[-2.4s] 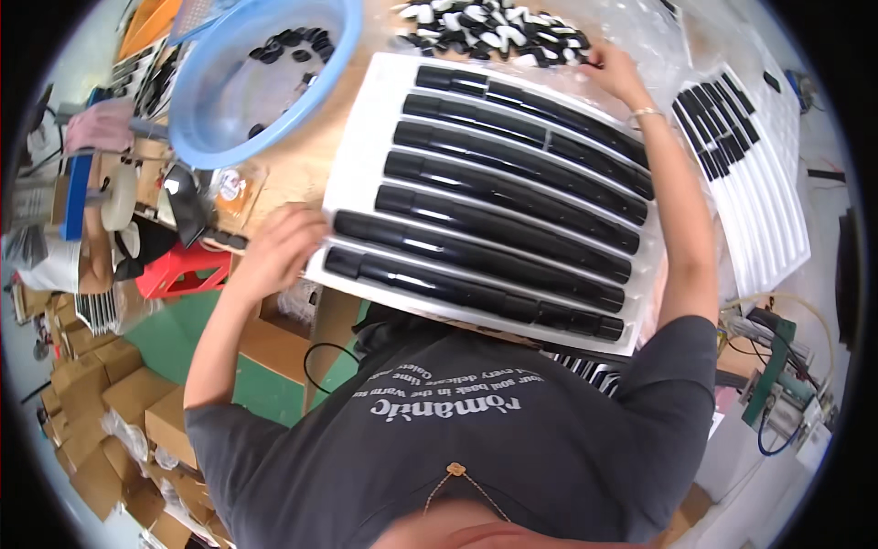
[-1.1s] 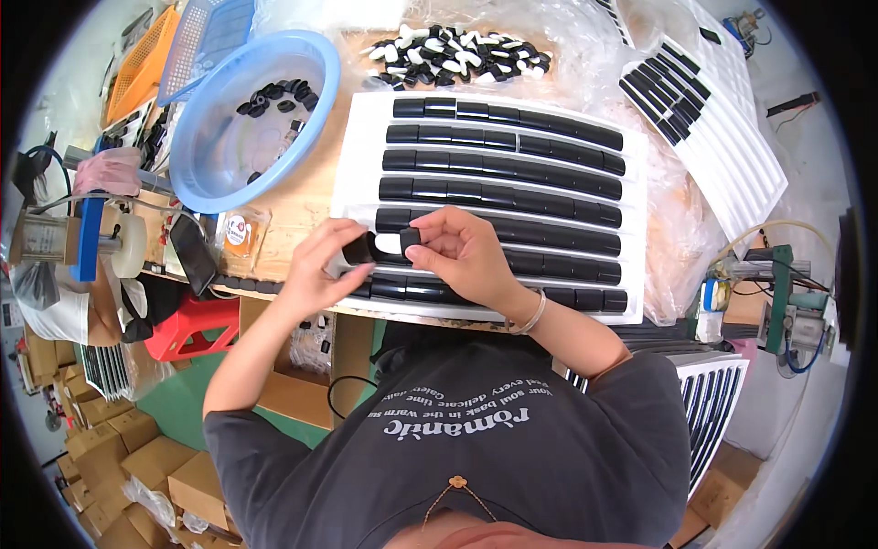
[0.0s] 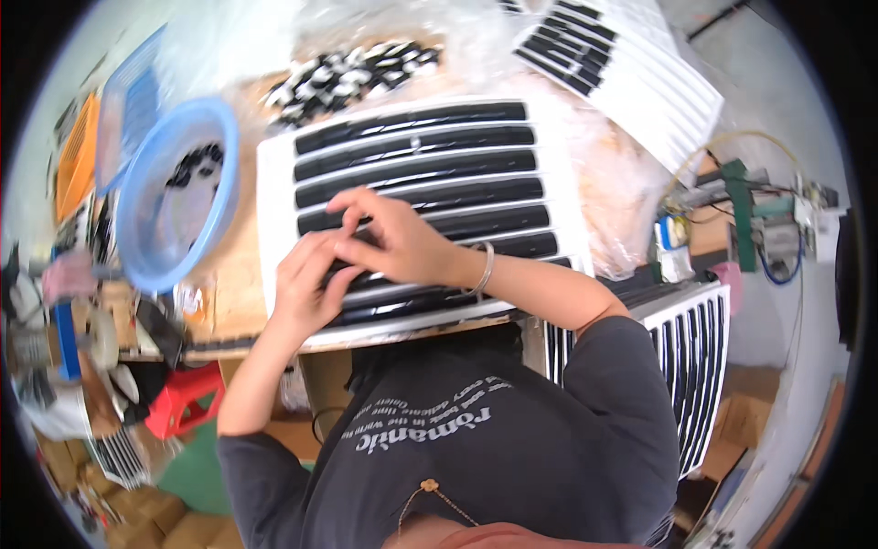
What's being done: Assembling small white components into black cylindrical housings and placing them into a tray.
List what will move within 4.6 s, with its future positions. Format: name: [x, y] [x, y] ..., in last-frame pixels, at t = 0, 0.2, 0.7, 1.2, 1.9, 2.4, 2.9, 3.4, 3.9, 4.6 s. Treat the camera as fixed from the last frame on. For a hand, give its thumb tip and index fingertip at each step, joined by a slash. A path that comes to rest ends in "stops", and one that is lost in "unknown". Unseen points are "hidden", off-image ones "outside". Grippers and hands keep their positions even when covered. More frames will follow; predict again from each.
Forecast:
black cylindrical housing: [350, 251] [456, 94] [625, 32] hidden hidden hidden hidden hidden hidden hidden
white applicator with black base: [370, 237] [471, 93] [636, 37] hidden hidden hidden hidden hidden hidden hidden
black cylindrical housing: hidden hidden [305, 333] [307, 325] [287, 315] [322, 305] [338, 302] [375, 299] [392, 263] [603, 99]
white applicator with black base: hidden hidden hidden hidden [396, 51] [350, 289] [368, 288] [405, 283] [412, 245] hidden
left hand: [359, 272]/[353, 234] [327, 282]/[321, 248] [298, 355]/[316, 342] [298, 352]/[312, 344] [302, 324]/[281, 299] [335, 316]/[318, 283] [353, 310]/[338, 277] [400, 308]/[387, 269] [401, 275]/[393, 241] outside/[289, 334]
right hand: [348, 242]/[337, 216] [476, 96]/[487, 78] [633, 34]/[643, 38] outside [393, 71]/[392, 60] [357, 298]/[347, 279] [379, 292]/[367, 273] [389, 247]/[355, 231] [394, 248]/[382, 230] [606, 76]/[622, 77]

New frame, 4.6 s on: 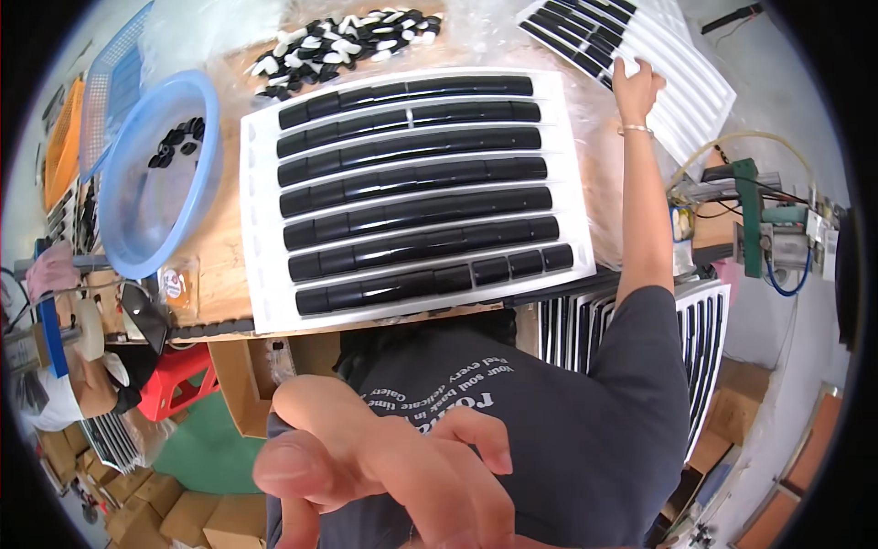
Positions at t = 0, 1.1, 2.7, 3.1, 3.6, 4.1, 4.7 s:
white applicator with black base: hidden [410, 31] [331, 294] [310, 301] hidden hidden hidden
black cylindrical housing: [342, 296] [342, 296] [342, 296] [342, 296] [346, 300] [315, 299] [300, 304]
left hand: outside/[222, 431] [298, 325]/[313, 302] [308, 327]/[304, 292] [290, 321]/[292, 290] [336, 318]/[360, 300] [325, 317]/[331, 299] [327, 293]/[325, 284]
right hand: [613, 57]/[629, 60] [399, 33]/[399, 29] [292, 237]/[281, 222] [364, 52]/[368, 45] [342, 55]/[344, 50] [379, 283]/[366, 255] [377, 297]/[367, 265]

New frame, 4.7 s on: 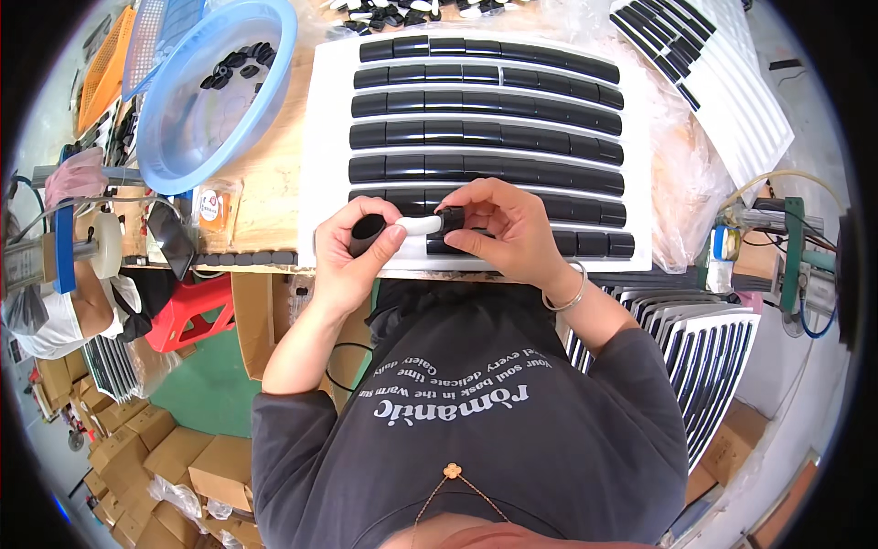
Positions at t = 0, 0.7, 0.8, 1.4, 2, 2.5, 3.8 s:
black cylindrical housing: [365, 235] [353, 242] [357, 240] [363, 239] [358, 241] [389, 231] [444, 233]
white applicator with black base: [431, 222] [438, 212] [437, 215] [445, 220] [447, 217] [459, 205] hidden
left hand: [396, 229]/[394, 220] [398, 244]/[394, 219] [400, 239]/[397, 219] [410, 226]/[402, 225] [404, 223]/[401, 220] [429, 241]/[419, 193] [435, 257]/[444, 193]
right hand: [451, 242]/[447, 206] [456, 233]/[460, 195] [455, 236]/[460, 198] [458, 246]/[459, 207] [467, 238]/[470, 200] [474, 228]/[477, 193] [439, 116]/[402, 108]

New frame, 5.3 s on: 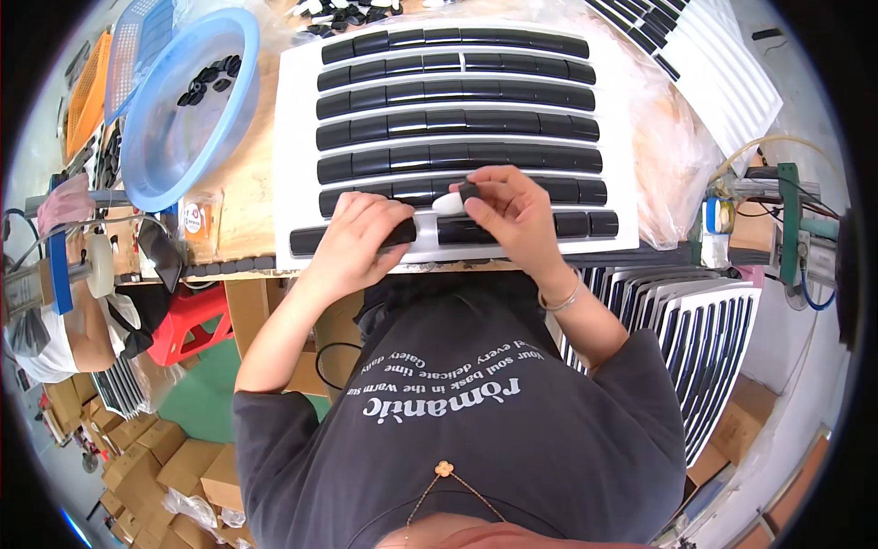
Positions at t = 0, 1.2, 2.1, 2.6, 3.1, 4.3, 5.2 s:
black cylindrical housing: [397, 232] [427, 216] [391, 238] hidden hidden hidden [394, 233]
black cylindrical housing: [458, 231] hidden hidden [441, 228] [433, 213] [453, 234] hidden
white applicator with black base: hidden hidden hidden [499, 118] [487, 201] [468, 236] hidden
left hand: [400, 247]/[408, 215] [415, 239]/[422, 201] [430, 260]/[447, 224] [436, 248]/[453, 232] [435, 232]/[444, 187] [441, 252]/[462, 217] [493, 248]/[512, 235]
right hand: [468, 208]/[467, 180] [408, 122]/[377, 130] outside [517, 127]/[504, 97] [505, 214]/[496, 182] outside outside

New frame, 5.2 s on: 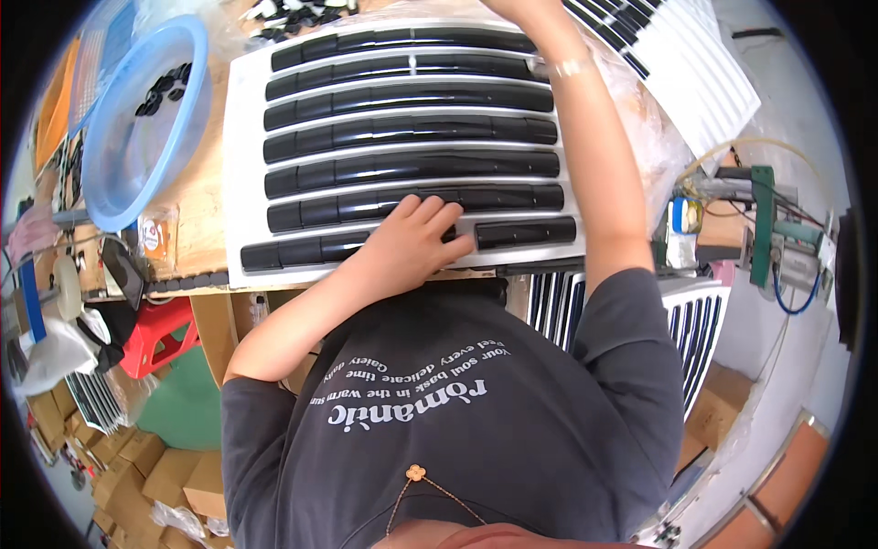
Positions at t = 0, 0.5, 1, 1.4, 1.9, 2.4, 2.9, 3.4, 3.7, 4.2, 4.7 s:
black cylindrical housing: [444, 233] [431, 229] [432, 249] [444, 248] [427, 230] hidden hidden hidden [440, 245] stops
white applicator with black base: hidden [479, 226] [453, 235] [461, 243] [443, 230] hidden hidden hidden hidden hidden hidden
black cylindrical housing: [495, 235] [495, 235] [495, 235] [495, 235] [495, 235] [495, 235] [487, 227] [470, 211] [425, 209] [376, 199] [361, 218]
white applicator with black base: hidden hidden hidden hidden hidden hidden hidden hidden [468, 186] [449, 206] [453, 201]
left hand: [440, 257]/[458, 242] [435, 249]/[447, 207] [428, 265]/[449, 227] [438, 262]/[449, 220] [416, 255]/[429, 210] [451, 254]/[462, 218] [475, 261]/[501, 236] [470, 233]/[490, 179] [432, 221]/[437, 179] [411, 221]/[392, 163] [412, 208]/[407, 205]
right hand: outside [492, 239]/[496, 214] [450, 247]/[449, 230] [437, 153]/[381, 142] outside outside outside outside [485, 196]/[491, 153] [465, 221]/[476, 183] [473, 217]/[481, 179]

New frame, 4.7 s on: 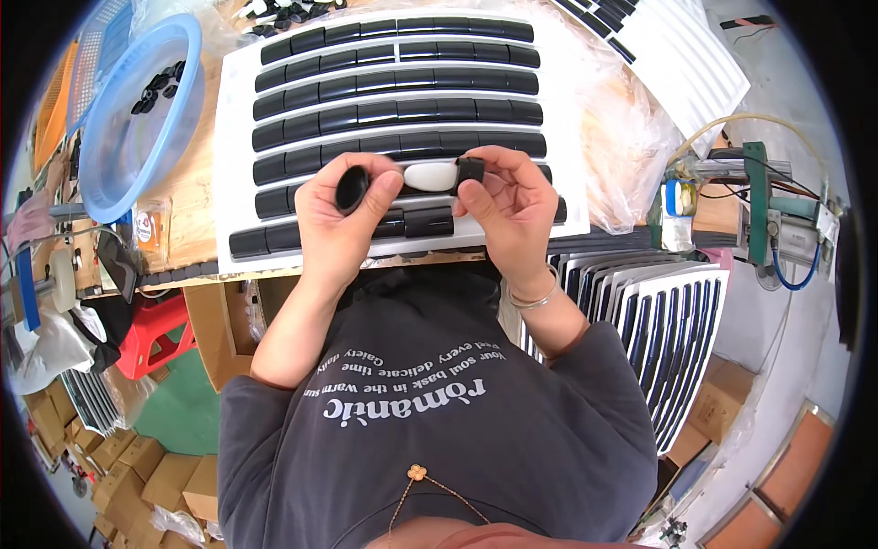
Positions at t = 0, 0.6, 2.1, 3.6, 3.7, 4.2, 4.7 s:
black cylindrical housing: [351, 189] [382, 187] [470, 219] hidden hidden hidden hidden
white applicator with black base: [443, 174] [445, 179] [486, 218] hidden hidden hidden hidden
black cylindrical housing: [519, 211] [519, 211] [519, 211] [472, 178] [460, 179] [435, 163] [432, 166]
white applicator with black base: hidden hidden hidden [523, 183] [520, 186] [502, 185] [507, 165]
left hand: [402, 180]/[397, 177] [394, 208]/[381, 124] [462, 241]/[482, 199] [506, 187]/[500, 174] [500, 181]/[493, 179] [480, 170]/[473, 174] [443, 192]/[446, 132]
right hand: [463, 190]/[472, 154] [464, 186]/[470, 151] outside [544, 190]/[546, 163] [534, 195]/[536, 167] [516, 197]/[514, 168] [530, 177]/[534, 152]

